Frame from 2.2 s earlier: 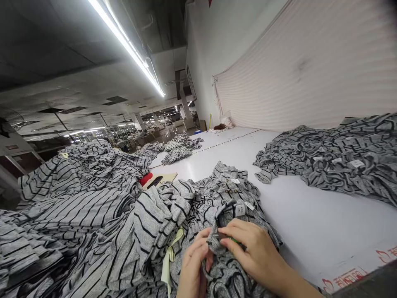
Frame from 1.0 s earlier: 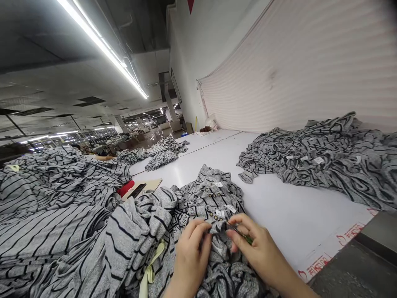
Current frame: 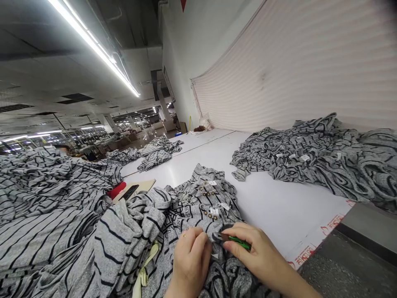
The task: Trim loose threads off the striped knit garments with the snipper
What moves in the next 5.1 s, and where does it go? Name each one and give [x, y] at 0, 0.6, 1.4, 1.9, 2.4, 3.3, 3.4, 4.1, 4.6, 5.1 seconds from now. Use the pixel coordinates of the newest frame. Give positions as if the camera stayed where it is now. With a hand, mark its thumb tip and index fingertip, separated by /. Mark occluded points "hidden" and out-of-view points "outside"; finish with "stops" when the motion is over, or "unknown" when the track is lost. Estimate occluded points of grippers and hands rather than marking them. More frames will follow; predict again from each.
green thread snipper: [238, 242] [224, 219] [220, 223] [226, 222] [224, 218] [229, 219] [226, 218] [221, 221] [218, 222] [226, 220]
grey striped knit garment: [222, 267] [213, 255] [210, 254] [211, 252] [213, 254] [215, 249] [214, 248] [210, 249] stops
left hand: [203, 239]/[209, 242] [200, 219]/[201, 215] [203, 219]/[201, 214] [201, 219]/[200, 216] [209, 225]/[206, 221] [201, 217]/[208, 212] [201, 217]/[206, 215] [203, 220]/[204, 221] [201, 221]/[202, 222] [200, 224]/[202, 222]
right hand: [226, 240]/[220, 238] [218, 218]/[217, 221] [210, 225]/[209, 222] [217, 224]/[214, 218] [219, 217]/[214, 216] [221, 218]/[221, 218] [221, 219]/[220, 215] [219, 220]/[213, 217] [214, 222]/[208, 219] [217, 225]/[216, 218]

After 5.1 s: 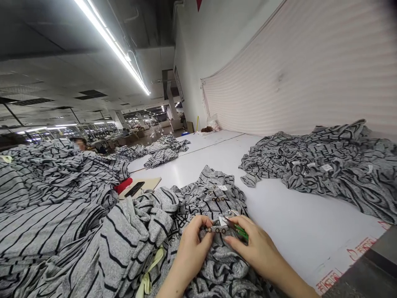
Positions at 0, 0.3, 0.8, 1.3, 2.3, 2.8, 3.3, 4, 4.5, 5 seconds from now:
green thread snipper: [238, 230] [240, 232] [231, 241] [235, 242] [227, 282] [230, 293] [225, 260] [244, 281] [238, 255] [237, 241]
grey striped knit garment: [220, 264] [221, 269] [214, 271] [214, 277] outside [201, 289] [203, 285] [213, 279] [207, 270] [210, 265]
left hand: [209, 231]/[212, 229] [217, 237]/[218, 237] [218, 228]/[216, 237] [217, 239]/[216, 241] [192, 255]/[192, 243] [203, 234]/[202, 228] [199, 232]/[199, 226] [200, 241]/[204, 236] [206, 228]/[209, 226] [206, 220]/[210, 219]
right hand: [229, 234]/[227, 227] [229, 230]/[229, 236] [225, 237]/[225, 243] [227, 242]/[226, 240] [223, 282]/[212, 275] [224, 289]/[214, 274] [219, 257]/[210, 253] [245, 283]/[232, 280] [229, 255]/[222, 248] [228, 238]/[222, 230]

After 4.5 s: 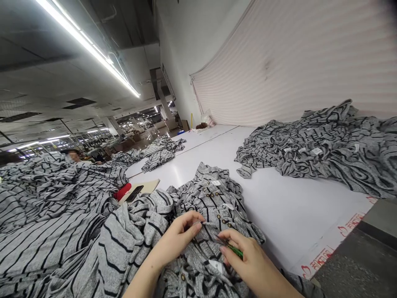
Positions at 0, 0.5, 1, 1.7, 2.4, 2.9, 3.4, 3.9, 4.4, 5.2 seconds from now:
green thread snipper: [233, 248] [231, 235] [239, 242] [242, 226] hidden hidden hidden [231, 220] [232, 223] [239, 224]
grey striped knit garment: [203, 266] [207, 261] [219, 272] [227, 261] [224, 256] [222, 257] [221, 258] [225, 258] [226, 261] [231, 263]
left hand: [201, 226]/[204, 223] [200, 218]/[205, 217] [197, 241]/[203, 246] [212, 222]/[216, 215] [211, 214]/[217, 214] [208, 218]/[216, 217] [212, 216]/[216, 217] [209, 216]/[215, 216] [216, 220]/[222, 221] [216, 221]/[221, 221]
right hand: [224, 249]/[218, 243] [223, 233]/[217, 226] [229, 240]/[223, 238] [236, 224]/[231, 219] [231, 221]/[226, 218] [230, 222]/[226, 217] [229, 221]/[225, 217] [235, 221]/[230, 216] [237, 225]/[230, 218] [246, 226]/[238, 220]

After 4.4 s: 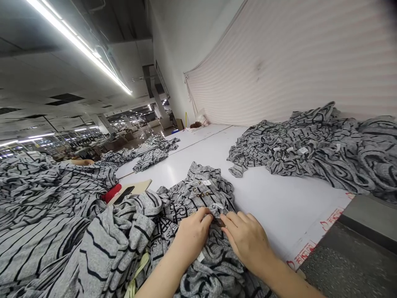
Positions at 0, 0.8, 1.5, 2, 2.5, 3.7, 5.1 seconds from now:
green thread snipper: [221, 223] [228, 224] [234, 236] [230, 241] [221, 248] [217, 243] [220, 236]
grey striped knit garment: [213, 262] [218, 264] [218, 270] [220, 278] [221, 288] [207, 275] [206, 267]
left hand: [206, 220]/[212, 221] [205, 222]/[210, 222] [198, 280]/[205, 273] [215, 248]/[214, 250] [208, 247]/[210, 249] [197, 239]/[196, 246] [193, 260]/[200, 240]
right hand: [226, 225]/[219, 218] [234, 226]/[226, 220] [234, 235]/[228, 232] [221, 237]/[215, 232] [228, 248]/[219, 235] [212, 241]/[203, 231] [212, 234]/[204, 231]

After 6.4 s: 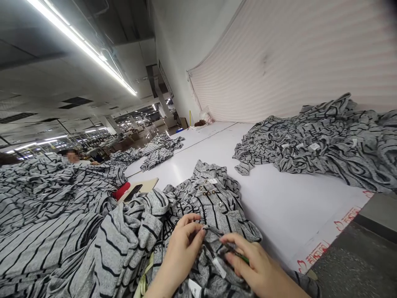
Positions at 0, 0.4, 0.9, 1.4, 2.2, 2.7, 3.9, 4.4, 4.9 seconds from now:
green thread snipper: [237, 254] [226, 226] [229, 235] [239, 249] [252, 225] [246, 238] [246, 226] [266, 224] [255, 225]
grey striped knit garment: [211, 267] [212, 260] [216, 267] [223, 278] [232, 254] [235, 265] [235, 261] [240, 258] [235, 264]
left hand: [204, 230]/[207, 235] [206, 224]/[205, 234] [202, 239]/[203, 241] [200, 256]/[204, 267] [229, 222]/[235, 215] [217, 230]/[221, 234] [217, 277]/[224, 271] [231, 273]/[224, 277] unknown
right hand: [230, 253]/[221, 244] [213, 224]/[216, 229] [222, 238]/[220, 237] [229, 250]/[223, 245] [241, 221]/[241, 223] [236, 235]/[232, 230] [234, 226]/[236, 235] [254, 228]/[253, 229] [240, 228]/[240, 225]

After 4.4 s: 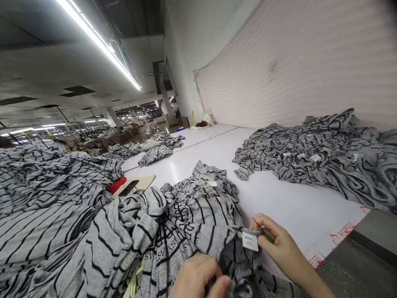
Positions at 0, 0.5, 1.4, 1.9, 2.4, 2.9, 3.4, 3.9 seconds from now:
green thread snipper: [265, 233] [254, 232] [243, 264] [249, 252] [252, 266] [269, 277] [255, 268] [247, 236]
grey striped knit garment: [236, 265] [231, 271] [223, 285] [230, 297] outside outside outside [218, 291]
right hand: [253, 236]/[252, 237] [238, 234]/[238, 231] [238, 257]/[235, 264] [235, 251]/[236, 256] [234, 259]/[236, 270] [248, 270]/[245, 277] [237, 264]/[234, 268] [239, 230]/[236, 226]

